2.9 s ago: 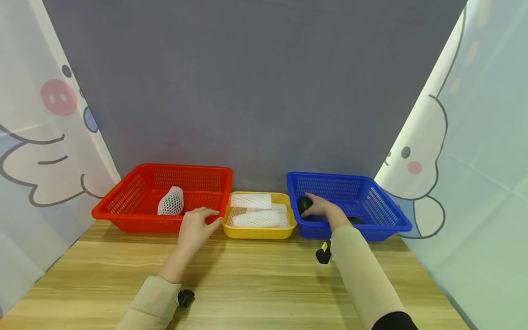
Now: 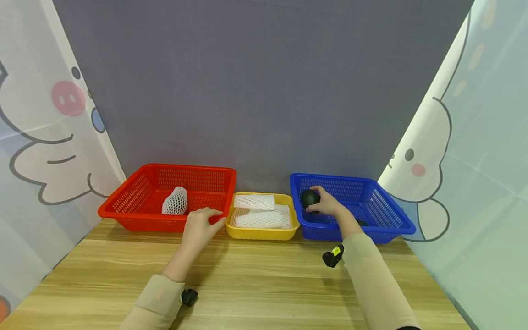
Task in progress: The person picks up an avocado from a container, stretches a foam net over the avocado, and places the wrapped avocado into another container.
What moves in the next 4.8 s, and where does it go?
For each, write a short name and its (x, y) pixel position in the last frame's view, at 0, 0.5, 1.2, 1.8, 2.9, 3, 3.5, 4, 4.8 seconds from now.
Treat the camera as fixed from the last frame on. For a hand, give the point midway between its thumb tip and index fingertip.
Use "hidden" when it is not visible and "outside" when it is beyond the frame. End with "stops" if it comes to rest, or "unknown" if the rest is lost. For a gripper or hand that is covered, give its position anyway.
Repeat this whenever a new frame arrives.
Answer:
dark green avocado: (310, 200) (312, 198) (313, 197) (312, 196) (307, 204) (307, 205) (303, 212) (299, 220) (293, 233)
right hand: (310, 201) (311, 199) (313, 197) (312, 197) (307, 206) (307, 207) (304, 215) (298, 224) (293, 237)

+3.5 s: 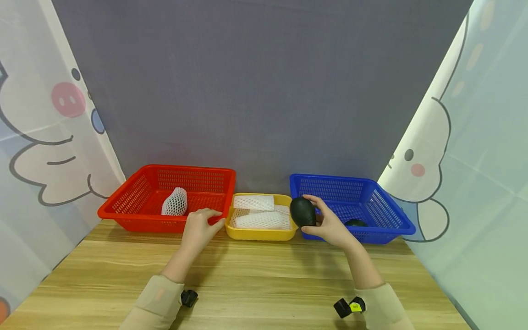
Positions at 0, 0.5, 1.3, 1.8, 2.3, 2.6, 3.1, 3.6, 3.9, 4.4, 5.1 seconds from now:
dark green avocado: (303, 213) (298, 220) (293, 233) (291, 239) (289, 247) (286, 253) (284, 257) (285, 260) (285, 262) (284, 263) (280, 262)
right hand: (303, 215) (298, 224) (293, 237) (290, 244) (287, 253) (284, 259) (282, 263) (281, 266) stops

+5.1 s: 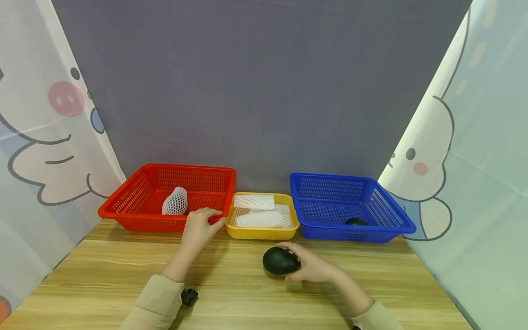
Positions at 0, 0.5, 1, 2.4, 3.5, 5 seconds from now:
left hand: (220, 220) (219, 220) (220, 220) (245, 216) (255, 219) (255, 220)
right hand: (280, 268) (279, 265) (279, 263) (284, 224) (271, 220) (270, 220)

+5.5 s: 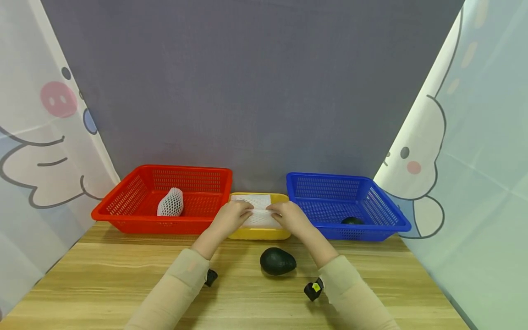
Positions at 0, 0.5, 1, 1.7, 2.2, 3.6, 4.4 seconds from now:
right hand: (268, 216) (270, 213) (274, 213) (278, 219) (280, 222) (284, 225) (287, 229)

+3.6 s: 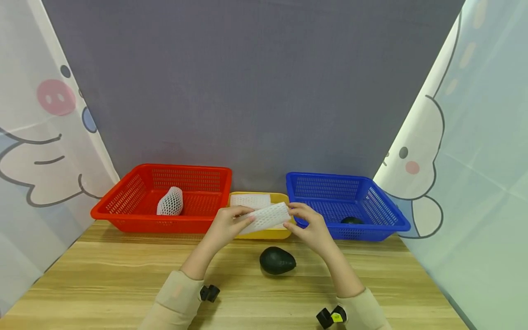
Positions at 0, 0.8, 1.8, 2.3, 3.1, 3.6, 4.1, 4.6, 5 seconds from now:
white foam net sleeve: (265, 218) (262, 216) (265, 217) (264, 218) (260, 217) (257, 217) (261, 217) (260, 215) (256, 212)

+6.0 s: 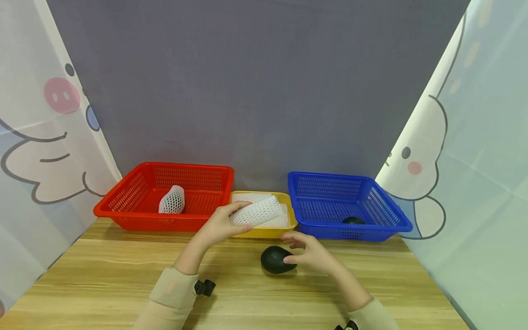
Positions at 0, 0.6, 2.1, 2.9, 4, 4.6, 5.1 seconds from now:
dark green avocado: (278, 259) (279, 260) (280, 254) (288, 239) (299, 228) stops
right hand: (282, 254) (279, 261) (280, 257) (291, 243) (302, 231) stops

